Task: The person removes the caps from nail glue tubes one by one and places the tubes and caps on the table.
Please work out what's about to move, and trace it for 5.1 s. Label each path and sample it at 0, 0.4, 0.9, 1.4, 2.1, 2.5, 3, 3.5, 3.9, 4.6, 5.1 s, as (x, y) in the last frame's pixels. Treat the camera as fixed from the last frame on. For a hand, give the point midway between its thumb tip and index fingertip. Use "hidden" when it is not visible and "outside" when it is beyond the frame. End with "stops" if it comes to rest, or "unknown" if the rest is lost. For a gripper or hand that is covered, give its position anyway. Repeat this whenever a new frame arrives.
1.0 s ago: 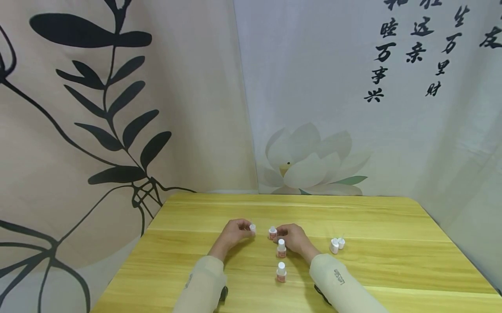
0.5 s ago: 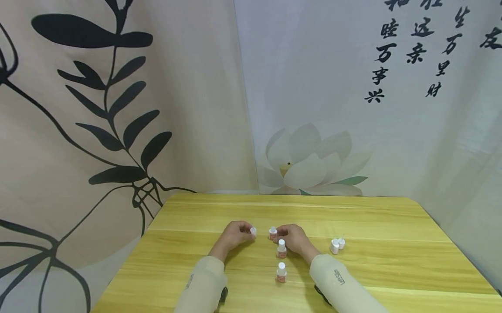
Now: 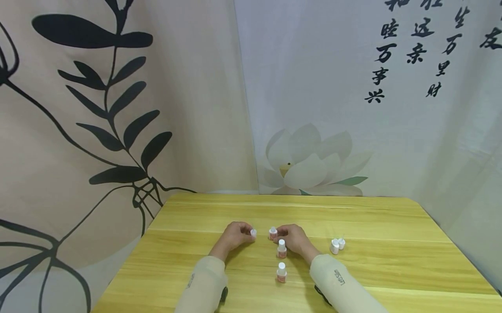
left hand: (250, 236) (249, 236) (248, 235) (245, 231) (239, 213) (249, 214) (265, 229) (273, 238) (276, 239) stops
right hand: (269, 237) (269, 237) (270, 237) (276, 234) (287, 226) (285, 241) (280, 248) (277, 250) (277, 252) stops

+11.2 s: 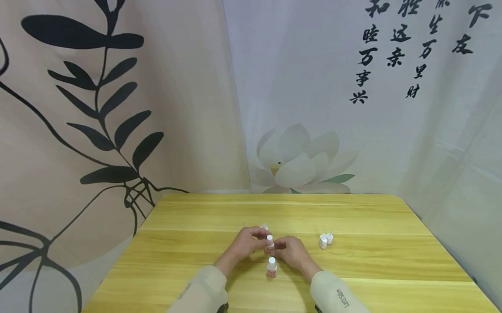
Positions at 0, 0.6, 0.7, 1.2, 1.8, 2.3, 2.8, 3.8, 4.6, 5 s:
white glue cap with brush: (270, 238) (270, 238) (270, 238) (270, 238) (270, 238) (269, 237) (269, 235) (266, 231) (262, 232) (260, 233)
left hand: (267, 239) (266, 238) (266, 239) (266, 239) (267, 238) (266, 239) (266, 236) (262, 231) (257, 232) (255, 233)

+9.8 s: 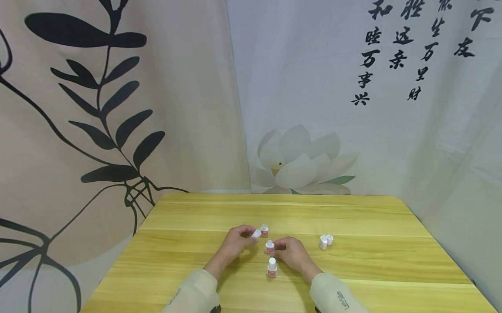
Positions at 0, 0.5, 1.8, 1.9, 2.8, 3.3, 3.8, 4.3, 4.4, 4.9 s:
white glue cap with brush: (256, 234) (257, 234) (254, 235) (253, 236) (248, 236) (242, 238) (242, 240) stops
left hand: (253, 236) (254, 235) (251, 237) (250, 238) (245, 239) (239, 240) (239, 242) (240, 244) stops

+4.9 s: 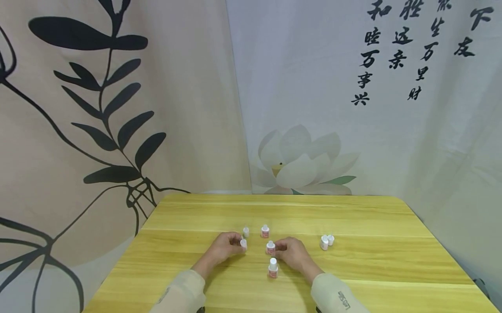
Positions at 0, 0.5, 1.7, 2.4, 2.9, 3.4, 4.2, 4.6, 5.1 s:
left hand: (241, 246) (241, 248) (231, 244) (245, 246) (262, 254) (270, 260) stops
right hand: (266, 251) (266, 251) (277, 248) (276, 264) (269, 274) stops

